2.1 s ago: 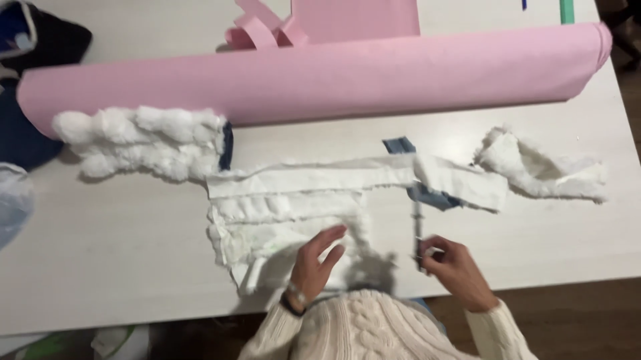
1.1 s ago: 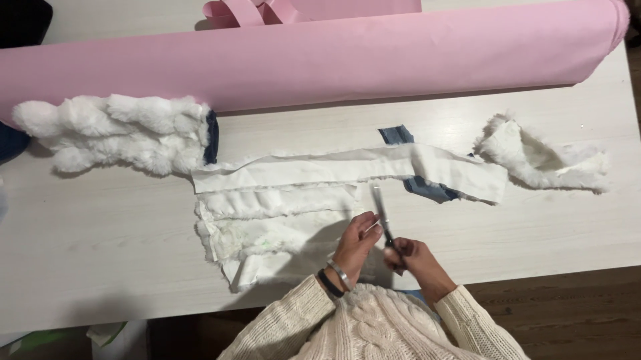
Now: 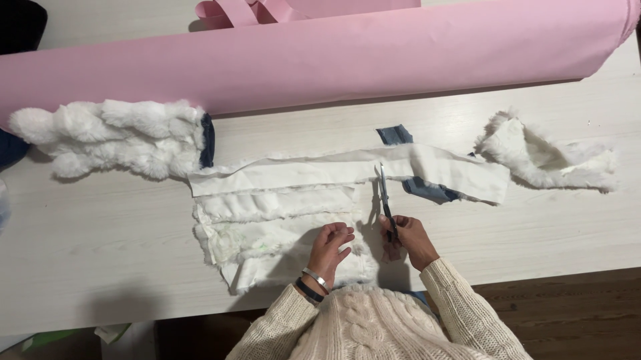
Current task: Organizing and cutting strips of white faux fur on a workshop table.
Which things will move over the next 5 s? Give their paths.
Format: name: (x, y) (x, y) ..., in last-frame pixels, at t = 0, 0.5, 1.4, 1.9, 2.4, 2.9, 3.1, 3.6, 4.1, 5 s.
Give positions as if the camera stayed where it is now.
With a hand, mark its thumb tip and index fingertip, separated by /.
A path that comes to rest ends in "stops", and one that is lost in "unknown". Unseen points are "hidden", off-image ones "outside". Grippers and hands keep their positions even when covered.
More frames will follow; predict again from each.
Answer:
black-handled scissors: (387, 208) (387, 207) (382, 198) (380, 197) (380, 191) (382, 189) (390, 187) (378, 168) (496, 215) hidden
blue denim scrap: (418, 178) (418, 178) (418, 178) (418, 178) (418, 178) (418, 178) (418, 178) (418, 178) (418, 178) (418, 193)
left hand: (345, 228)/(344, 226) (348, 228)/(344, 220) (360, 202)/(361, 178) (360, 203)/(361, 177) (358, 203)/(361, 178) (357, 205)/(361, 178) (356, 203)/(359, 176) (356, 202)/(359, 175) (360, 201)/(362, 174) (388, 191)/(385, 167)
right hand: (378, 218)/(384, 233) (377, 222)/(387, 234) (373, 209)/(383, 225) (374, 211)/(387, 227) (372, 203)/(386, 217) (371, 200)/(388, 216) (383, 201)/(394, 221) (367, 182)/(382, 197) (477, 237)/(495, 237) (390, 126)/(397, 118)

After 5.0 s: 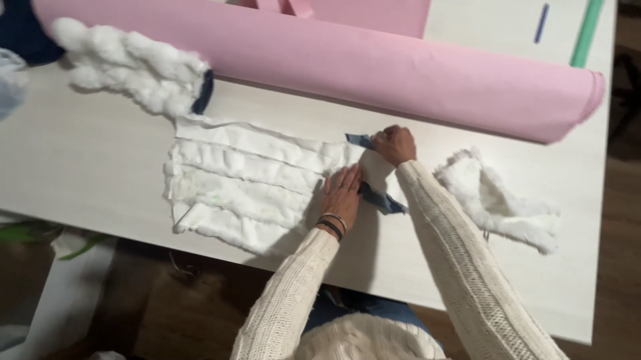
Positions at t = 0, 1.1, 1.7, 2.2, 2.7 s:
short white faux fur offcut: (377, 168) (390, 174) (422, 157) (456, 238) (530, 214)
blue denim scrap: (375, 190) (510, 187) stops
left hand: (357, 196)/(360, 171) (355, 215)/(352, 186) (422, 188)/(410, 125) (407, 230)/(398, 220) (314, 173)/(310, 192)
right hand: (375, 139)/(384, 136) (390, 191)/(402, 159) (428, 167)/(429, 153) (484, 236)/(487, 233) (531, 220)/(520, 207)

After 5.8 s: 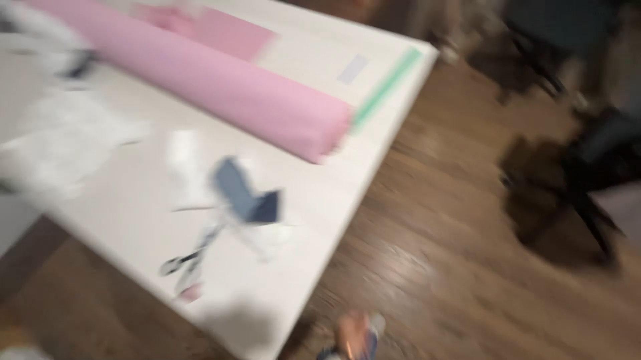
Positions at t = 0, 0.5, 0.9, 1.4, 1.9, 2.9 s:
long white faux fur strip: (105, 113) (105, 113) (105, 113) (124, 142) (58, 95) outside

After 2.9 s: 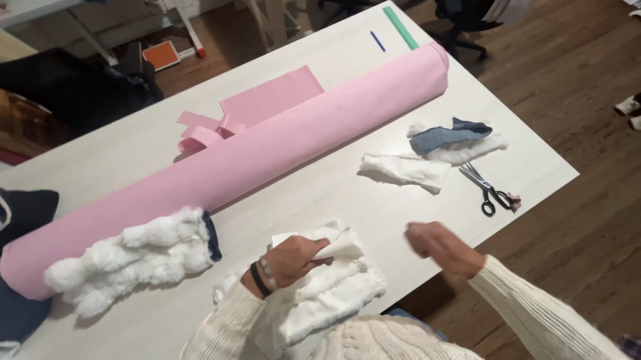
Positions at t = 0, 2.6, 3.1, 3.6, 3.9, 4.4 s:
long white faux fur strip: (325, 245) hidden hidden outside outside outside
right hand: (414, 230)/(418, 251) (469, 155)/(471, 166) unknown

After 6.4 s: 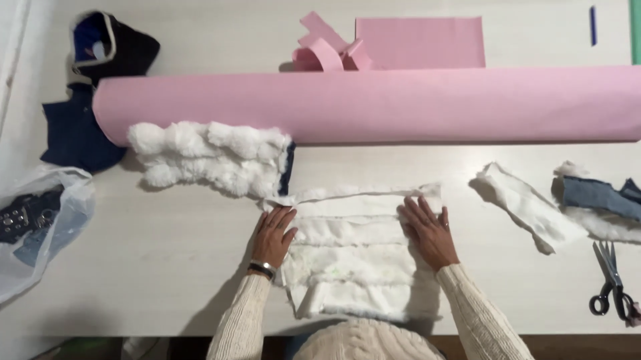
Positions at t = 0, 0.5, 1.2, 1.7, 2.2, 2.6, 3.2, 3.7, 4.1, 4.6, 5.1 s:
short white faux fur offcut: (527, 207) (527, 207) (527, 207) (527, 207) (527, 207) (527, 207) (524, 194) (519, 239) (568, 248) stops
wide white faux fur piece: (604, 221) (604, 221) (604, 221) (604, 221) (604, 221) (604, 221) (604, 221) (604, 221) (609, 205) outside (640, 215)
left hand: (297, 228)/(296, 209) (291, 231)/(288, 214) (298, 292)/(286, 299) (288, 285)/(273, 284) (318, 294)/(308, 258) (317, 294)/(306, 259) (358, 271)/(362, 238) (494, 245)/(502, 213) (505, 256)/(514, 230) (402, 247)/(399, 222) (369, 233)/(360, 207)
right hand: (406, 226)/(399, 206) (429, 228)/(432, 208) (410, 285)/(410, 262) (385, 291)/(384, 260) (384, 285)/(382, 256) (389, 289)/(392, 256) (543, 238)/(576, 220) (555, 248)/(554, 233) (607, 219)/(619, 188) outside outside

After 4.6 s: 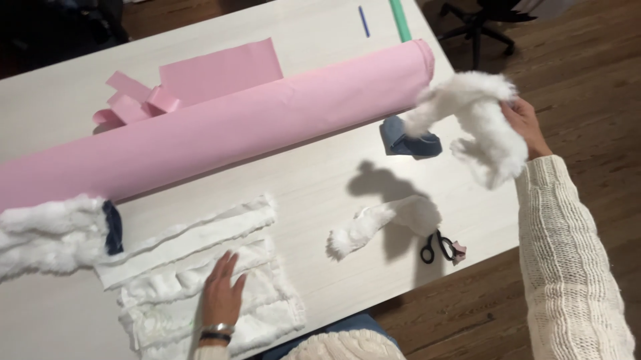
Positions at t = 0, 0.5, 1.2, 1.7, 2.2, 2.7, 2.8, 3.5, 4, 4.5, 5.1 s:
wide white faux fur piece: (481, 118) (418, 176) (185, 309) (188, 311) (179, 288) (195, 227) (187, 227) (234, 168) (242, 225) stops
fluffy white fur piece with navy trim: (57, 236) (57, 236) (57, 236) (57, 236) (57, 236) (57, 236) (57, 236) (57, 236) (57, 236) (35, 257) (79, 314)
left hand: (244, 278)/(235, 254) (221, 273)/(205, 250) (123, 323)/(153, 309) (131, 322)/(110, 320) (109, 329)/(109, 322) (129, 258)/(135, 255) (124, 256)/(130, 249) (100, 291)/(99, 272) outside/(148, 335) (93, 285)/(73, 265) outside
right hand: (498, 104)/(493, 103) (411, 154)/(419, 162) (204, 332)/(190, 331) (233, 289)/(247, 269) (234, 253)/(245, 238) (247, 207)/(252, 190) (245, 210)/(253, 190) (307, 157)/(315, 151) (304, 273)/(302, 250) (274, 308)/(268, 280) (284, 318)/(284, 289)

